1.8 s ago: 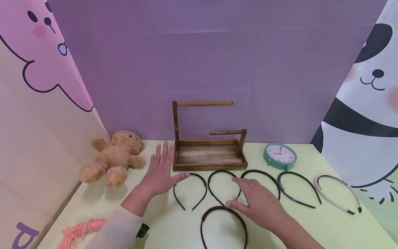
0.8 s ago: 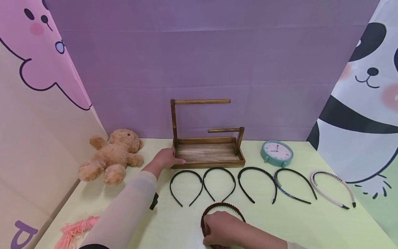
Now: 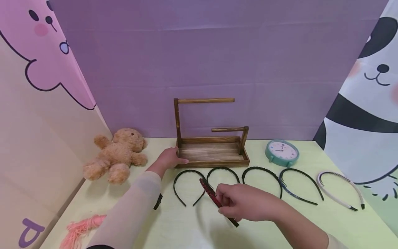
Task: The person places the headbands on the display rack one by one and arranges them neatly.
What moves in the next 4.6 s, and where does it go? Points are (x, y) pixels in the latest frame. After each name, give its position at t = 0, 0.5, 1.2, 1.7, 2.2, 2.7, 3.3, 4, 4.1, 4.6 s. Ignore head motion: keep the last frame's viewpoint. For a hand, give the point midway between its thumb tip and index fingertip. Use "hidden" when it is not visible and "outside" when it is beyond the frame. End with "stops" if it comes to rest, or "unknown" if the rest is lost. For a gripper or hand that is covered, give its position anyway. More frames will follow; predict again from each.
dark red headband: (216, 201) (210, 153) (220, 133) (240, 136) stops
pale pink headband: (340, 189) (340, 189) (340, 189) (340, 189) (340, 189) (340, 189) (340, 189) (326, 171) (324, 168) (314, 156)
right hand: (227, 206) (225, 167) (231, 144) (247, 145) (249, 148) (259, 149) (318, 164) unknown

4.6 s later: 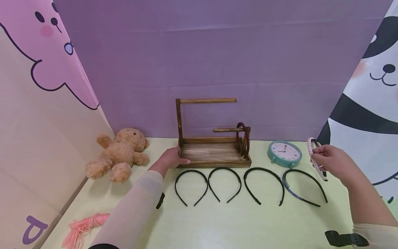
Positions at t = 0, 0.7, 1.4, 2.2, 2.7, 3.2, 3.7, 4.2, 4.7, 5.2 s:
pale pink headband: (316, 157) (252, 136) (212, 139) (227, 140) stops
blue patterned headband: (304, 187) (304, 187) (304, 187) (304, 187) (304, 187) (304, 187) (304, 187) (304, 187) (303, 195) (302, 194)
right hand: (314, 154) (262, 146) (224, 146) (236, 141) (240, 140) (241, 142) (263, 143) (287, 171) (291, 186) (294, 186)

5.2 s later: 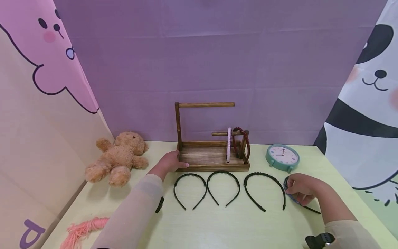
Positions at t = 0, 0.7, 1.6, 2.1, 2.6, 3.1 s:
blue patterned headband: (300, 194) (296, 189) (275, 149) (263, 124) (253, 103) (230, 103)
right hand: (292, 188) (294, 185) (281, 149) (274, 126) (262, 108) (242, 107)

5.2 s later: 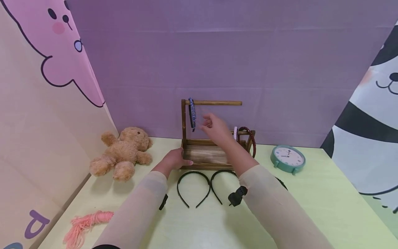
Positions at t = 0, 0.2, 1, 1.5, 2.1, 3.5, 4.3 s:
wide black headband: (280, 183) (280, 183) (280, 183) (269, 192) (271, 188) (264, 111) (238, 103)
right hand: (209, 122) (214, 129) (252, 177) (255, 187) (262, 179) (269, 116) (247, 110)

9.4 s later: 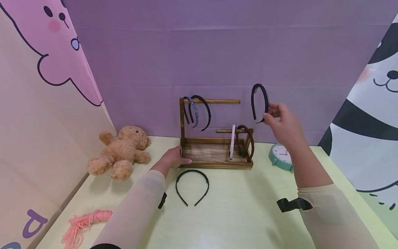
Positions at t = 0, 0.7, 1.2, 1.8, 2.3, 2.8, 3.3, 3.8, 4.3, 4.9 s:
black toothed headband: (260, 102) (230, 105) (215, 113) stops
black toothed headband: (192, 187) (192, 187) (192, 187) (192, 187) (192, 187) (221, 186) (218, 187) (225, 185) (234, 163) (257, 126)
right hand: (270, 110) (241, 109) (228, 112) (225, 135) (210, 175) (222, 195) (226, 197) (234, 181) (249, 157) (275, 125)

